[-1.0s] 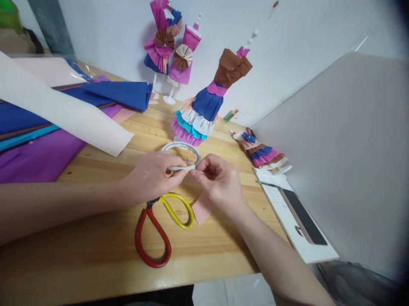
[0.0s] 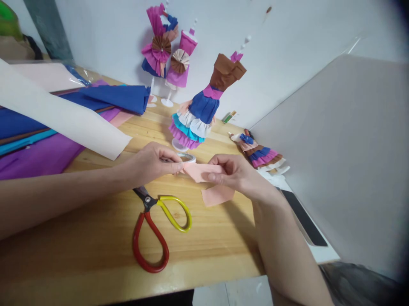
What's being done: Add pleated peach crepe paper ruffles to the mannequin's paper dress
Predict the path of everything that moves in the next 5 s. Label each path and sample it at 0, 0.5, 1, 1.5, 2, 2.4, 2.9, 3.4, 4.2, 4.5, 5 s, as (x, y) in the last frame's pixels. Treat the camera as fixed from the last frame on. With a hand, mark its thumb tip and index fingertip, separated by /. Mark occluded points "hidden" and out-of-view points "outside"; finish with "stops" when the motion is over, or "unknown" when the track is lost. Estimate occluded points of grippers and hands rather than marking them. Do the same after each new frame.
white tape roll: (182, 159) (181, 159) (179, 159) (178, 159) (180, 159) (181, 159) (191, 145) (185, 147) (180, 151) stops
peach crepe paper strip: (210, 178) (202, 188) (197, 189) (198, 191) (199, 193) (197, 192) (204, 181) (198, 178) (194, 183) (194, 183) (197, 181)
left hand: (184, 167)/(183, 173) (191, 171)/(185, 179) (188, 170)/(183, 179) (188, 171)/(183, 179) (188, 172)/(186, 180) (188, 172)/(185, 177) (190, 160)/(174, 179) unknown
right hand: (203, 176)/(210, 175) (195, 172)/(202, 180) (192, 175)/(194, 183) (190, 173)/(197, 183) (189, 173)/(199, 182) (187, 176)/(192, 175) (200, 157)/(204, 160) (195, 162)/(199, 164) (190, 165)/(195, 167) stops

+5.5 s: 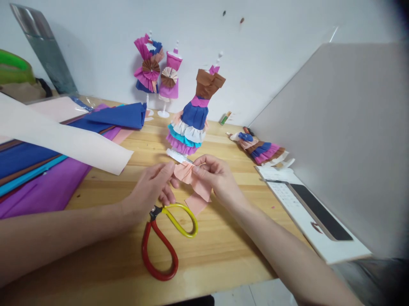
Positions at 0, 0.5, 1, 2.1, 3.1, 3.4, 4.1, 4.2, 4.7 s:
white tape roll: (179, 157) (179, 158) (183, 168) (179, 172) (181, 171) (178, 166) stops
peach crepe paper strip: (196, 183) (196, 183) (189, 188) (191, 194) (191, 192) (188, 182) (196, 189) stops
left hand: (180, 163)/(177, 179) (172, 161)/(169, 177) (179, 170)/(171, 184) (184, 185)/(176, 195) (181, 182)/(178, 193) (185, 174)/(181, 187) (184, 174)/(177, 186) (184, 175)/(178, 186) (183, 177)/(181, 186)
right hand: (189, 168)/(196, 170) (190, 168)/(195, 170) (187, 176)/(189, 176) (187, 180)/(184, 176) (187, 181)/(186, 173) (187, 176)/(192, 163) (189, 176)/(192, 183) (189, 176)/(193, 182) (190, 175)/(196, 183)

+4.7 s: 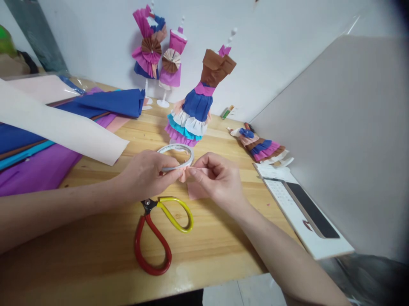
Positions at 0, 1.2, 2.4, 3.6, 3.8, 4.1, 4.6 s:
white tape roll: (176, 157) (177, 158) hidden (174, 143) stops
peach crepe paper strip: (193, 183) (200, 181) (200, 185) (196, 170) (195, 171) stops
right hand: (188, 168)/(194, 177) (193, 170)/(200, 176) (191, 176)/(194, 166) (192, 160)/(195, 164) stops

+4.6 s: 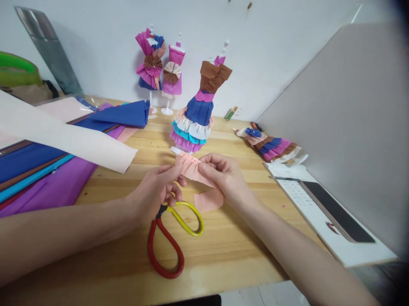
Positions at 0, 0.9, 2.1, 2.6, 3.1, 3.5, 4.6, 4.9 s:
white tape roll: (178, 151) (176, 152) (187, 164) (183, 167) (184, 166) (184, 162) stops
peach crepe paper strip: (199, 174) (197, 174) (194, 185) (193, 188) (194, 185) (196, 180) (193, 181) (192, 180)
left hand: (190, 168)/(182, 178) (190, 173)/(181, 175) (182, 163)/(175, 173) (180, 178)/(172, 192) (180, 174)/(173, 191) (179, 172)/(179, 188) (178, 172)/(175, 186) (181, 173)/(183, 187)
right hand: (196, 165)/(199, 169) (194, 167)/(199, 171) (192, 176)/(193, 177) (194, 179)/(189, 172) (195, 174)/(198, 168) (199, 172)/(207, 178) (198, 179)/(199, 185) (196, 175)/(203, 180)

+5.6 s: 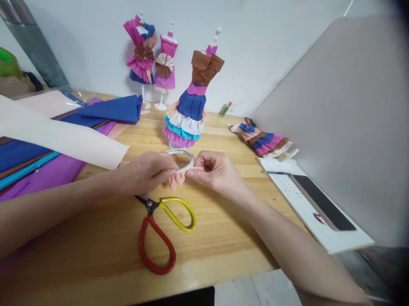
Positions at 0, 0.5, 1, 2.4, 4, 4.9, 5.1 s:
white tape roll: (178, 160) (178, 159) (180, 159) (160, 147) (180, 163) (171, 160) (171, 160)
peach crepe paper strip: (181, 178) (182, 175) (184, 176) (184, 169) (177, 181) (173, 183) (173, 183)
left hand: (177, 170)/(174, 188) (177, 166)/(172, 183) (178, 167)/(174, 185) (190, 178)/(182, 183) unknown
right hand: (186, 172)/(201, 174) (189, 171)/(203, 173) (188, 172)/(195, 175) (188, 165)/(189, 167) (184, 175)/(181, 175) (187, 177)/(189, 184) (187, 177)/(187, 183)

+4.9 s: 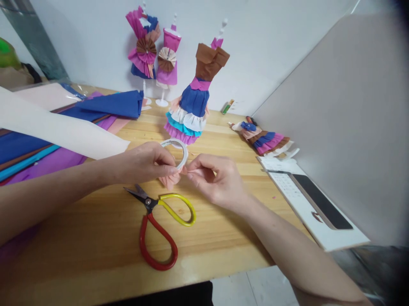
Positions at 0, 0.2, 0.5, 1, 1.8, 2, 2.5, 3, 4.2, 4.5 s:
white tape roll: (173, 155) (173, 155) (174, 157) (175, 160) (175, 174) (173, 172) (170, 165) (171, 164) (175, 173) (174, 155)
peach crepe paper strip: (174, 178) (175, 179) (175, 180) (172, 186) (173, 193) (171, 192) (170, 184) (171, 185) (169, 191) (177, 171)
left hand: (177, 173)/(172, 186) (178, 172)/(172, 187) (176, 175)/(172, 189) (176, 178)/(168, 192) (179, 187)/(155, 186) (175, 185)/(155, 180) (168, 176)/(154, 174) (170, 174)/(157, 177) (178, 183)/(167, 193) (178, 163)/(167, 175)
right hand: (188, 173)/(191, 179) (188, 173)/(189, 179) (187, 171)/(188, 178) (189, 173)/(190, 166) (181, 185)/(184, 183) (182, 180)/(181, 172) (182, 178)/(188, 183) (182, 179)/(184, 185) (179, 180)/(182, 174) (228, 169)/(225, 175)

